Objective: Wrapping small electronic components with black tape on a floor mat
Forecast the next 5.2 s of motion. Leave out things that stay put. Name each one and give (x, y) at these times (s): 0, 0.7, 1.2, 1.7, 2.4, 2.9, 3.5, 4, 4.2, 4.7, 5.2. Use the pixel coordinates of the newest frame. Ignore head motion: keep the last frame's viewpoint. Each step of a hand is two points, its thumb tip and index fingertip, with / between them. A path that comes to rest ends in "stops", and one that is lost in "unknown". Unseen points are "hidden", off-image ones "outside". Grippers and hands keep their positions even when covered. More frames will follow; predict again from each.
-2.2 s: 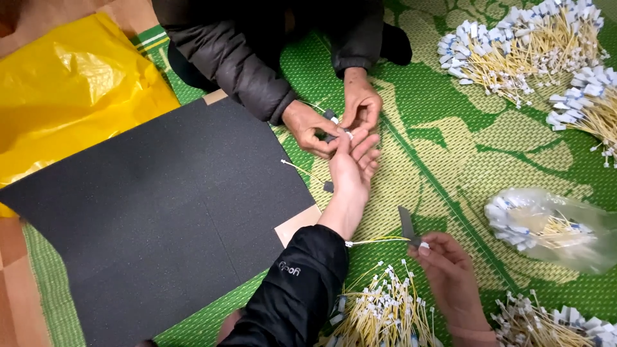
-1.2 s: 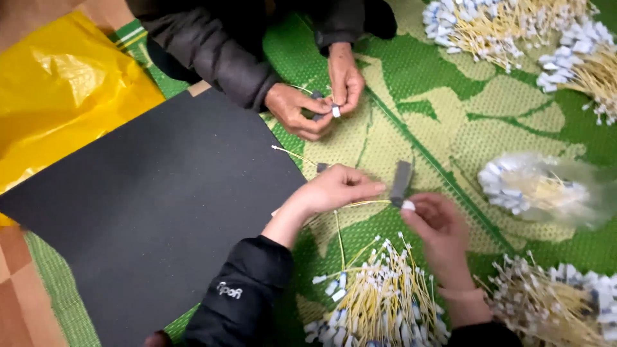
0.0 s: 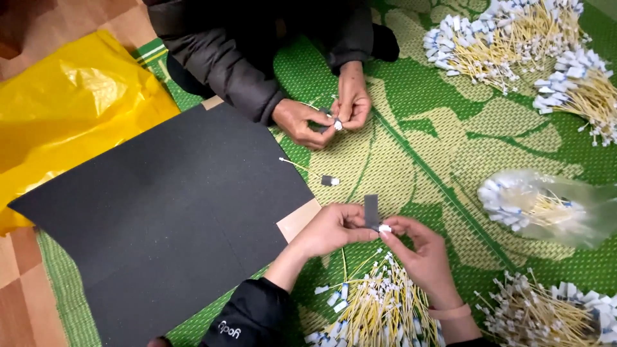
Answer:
yellow wire connector with black tape: (373, 227) (371, 232) (372, 233) (372, 231) (372, 231) (371, 231) (375, 228) (373, 226) (375, 226) (386, 216) (373, 222)
left hand: (371, 237)/(374, 231) (371, 244)/(370, 236) (335, 162)/(330, 149) (337, 165)/(328, 145) (354, 162)/(339, 131) (347, 159)/(331, 129) (367, 198)/(369, 200) (371, 207)/(372, 199) (373, 211)/(375, 204) (379, 221)/(385, 205) (371, 236)/(379, 221)
right hand: (384, 240)/(384, 221) (382, 245)/(381, 228) (382, 244)/(382, 228) (382, 243)/(382, 229) (382, 243)/(381, 228) (380, 244)/(380, 229) (382, 241)/(384, 224) (381, 237)/(381, 224) (385, 235)/(382, 225) (391, 224)/(389, 216) (389, 232)/(389, 216)

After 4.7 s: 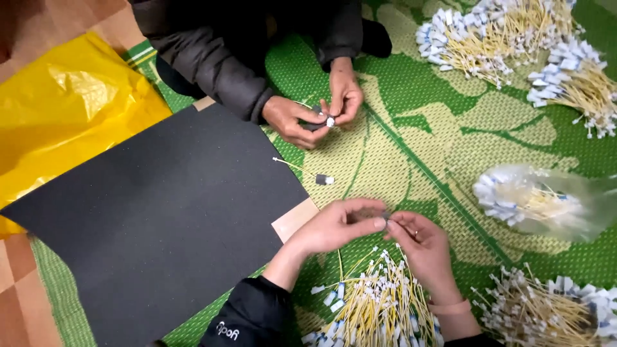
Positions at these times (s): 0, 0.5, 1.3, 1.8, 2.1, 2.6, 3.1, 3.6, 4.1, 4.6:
yellow wire connector with black tape: (385, 220) (373, 225) (389, 220) (391, 225) (392, 228) (394, 236) stops
yellow wire connector with black tape: (329, 120) (329, 120) (329, 120) (327, 107) (337, 114) (360, 139) (364, 155) (366, 149) (358, 162) (360, 152)
left hand: (379, 224)/(384, 207) (371, 238)/(379, 222) (341, 164)/(324, 136) (333, 162)/(320, 125) (330, 155)/(316, 120) (348, 144)/(351, 135) (353, 128)/(357, 122) (356, 155)/(361, 136) (344, 130)/(346, 122) (357, 140)/(359, 127)
right hand: (390, 225)/(389, 217) (389, 233)/(389, 217) (400, 212)/(402, 207) (331, 115)/(337, 112) (348, 125)/(346, 115) (374, 145)/(375, 136) (375, 165)/(371, 153) (378, 156)/(380, 139) (371, 166)/(369, 155) (373, 155)/(371, 147)

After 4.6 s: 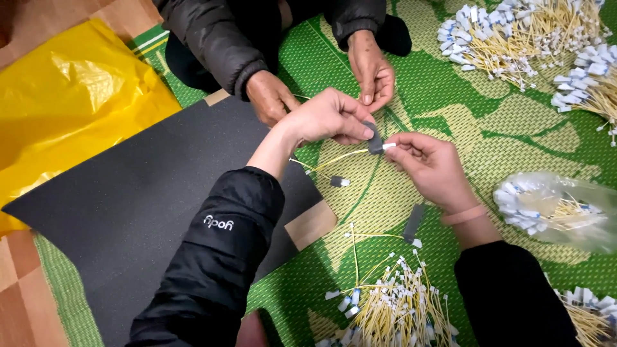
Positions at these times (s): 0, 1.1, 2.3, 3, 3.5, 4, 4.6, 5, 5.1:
yellow wire connector with black tape: (409, 236) (409, 236) (409, 236) (409, 236) (409, 236) (409, 236) (409, 236) (429, 248) (436, 250)
yellow wire connector with black tape: (374, 147) (375, 145) (378, 146) (372, 157) (362, 149) (359, 150) (346, 168) (363, 185) (363, 185)
left hand: (370, 136)/(373, 123) (374, 151)/(376, 138) (377, 165)/(379, 140) (366, 165)/(371, 153) (338, 154)/(343, 148) (337, 155)/(343, 148) (317, 175)/(320, 167) (375, 212)/(376, 205) (391, 225)/(390, 220)
right hand: (387, 152)/(386, 143) (388, 139)/(388, 152) (393, 135)/(388, 140) (378, 150)/(372, 143) (414, 156)/(412, 148) (358, 153)/(362, 138) (456, 218)/(455, 211) (408, 247)/(415, 237) (408, 245)/(412, 237)

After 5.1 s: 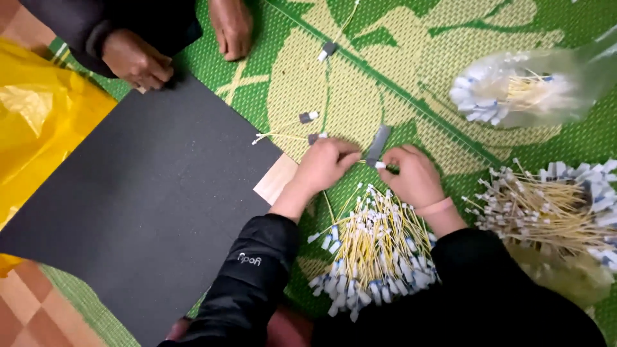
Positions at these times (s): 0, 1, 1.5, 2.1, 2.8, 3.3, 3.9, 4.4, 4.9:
yellow wire connector with black tape: (372, 162) (360, 198) (360, 204) (357, 204) (348, 216) (330, 262) (332, 249) (338, 239) (350, 228)
left hand: (356, 157)/(356, 152) (312, 161)/(329, 186) (339, 201)/(338, 202) (339, 206)/(338, 211) (341, 205)/(337, 198) (318, 210)/(325, 181) (326, 223)/(331, 207) (345, 243)/(342, 211) (338, 231)/(342, 221)
right hand: (382, 173)/(386, 164) (368, 181)/(359, 177) (364, 184)/(369, 176) (366, 184)/(366, 177) (363, 198)/(364, 190) (361, 231)/(351, 218) (361, 224)/(351, 213) (361, 216)/(351, 197) (368, 215)/(357, 210)

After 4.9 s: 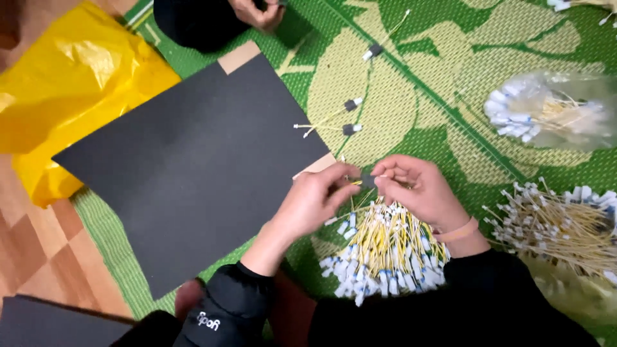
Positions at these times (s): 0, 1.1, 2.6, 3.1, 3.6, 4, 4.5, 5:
yellow wire connector with black tape: (366, 180) (355, 111) stops
yellow wire with white connector: hidden (356, 143) (378, 132) (369, 130) (353, 132) (324, 151) (314, 148) (312, 152)
black foam tape strip: hidden (290, 186) (304, 144) (342, 150) (325, 173) (321, 168) (322, 176) (322, 176)
left hand: (351, 189)/(357, 181) (290, 170)/(286, 155) (297, 172)/(306, 148) (349, 201)/(345, 158) (329, 169)/(326, 165) (321, 166)/(321, 162) (324, 161)/(323, 168) (327, 164)/(324, 171)
right hand: (380, 182)/(371, 175) (372, 159)/(365, 156) (379, 140)/(371, 148) (370, 138)/(364, 145) (355, 149)/(351, 156) (343, 172)/(328, 155) (348, 162)/(347, 157) (343, 167)/(344, 161)

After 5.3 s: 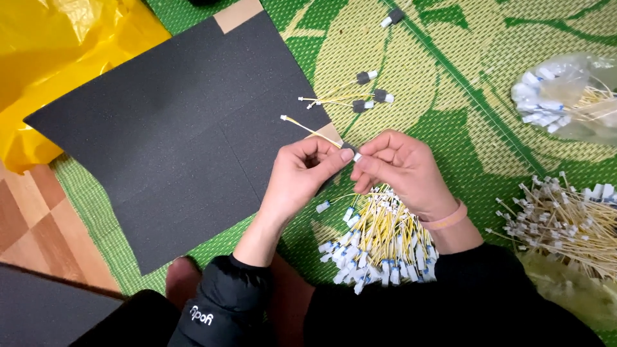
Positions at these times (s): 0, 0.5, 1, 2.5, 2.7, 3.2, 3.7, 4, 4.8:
yellow wire with white connector: (330, 141) (326, 138) (335, 151) (343, 157) (347, 155) (349, 164) (349, 172) (349, 172) (343, 180)
black foam tape strip: (345, 157) (341, 151) (347, 134) (357, 143) (350, 139) (345, 144) (351, 157) (354, 162) (354, 170)
left hand: (347, 156)/(340, 163) (351, 161)/(343, 157) (341, 157)/(328, 150) (364, 177)/(366, 139) (356, 168)/(357, 149) (353, 176)/(348, 179) (352, 188)/(349, 179) (353, 191)/(356, 174) (353, 190)/(358, 160)
right hand: (362, 162)/(361, 152) (361, 152)/(358, 148) (357, 163)/(356, 150) (373, 145)/(366, 151) (373, 147)/(369, 142) (373, 163)/(367, 145) (373, 164)/(365, 156) (375, 159)/(368, 153) (371, 161)/(362, 156)

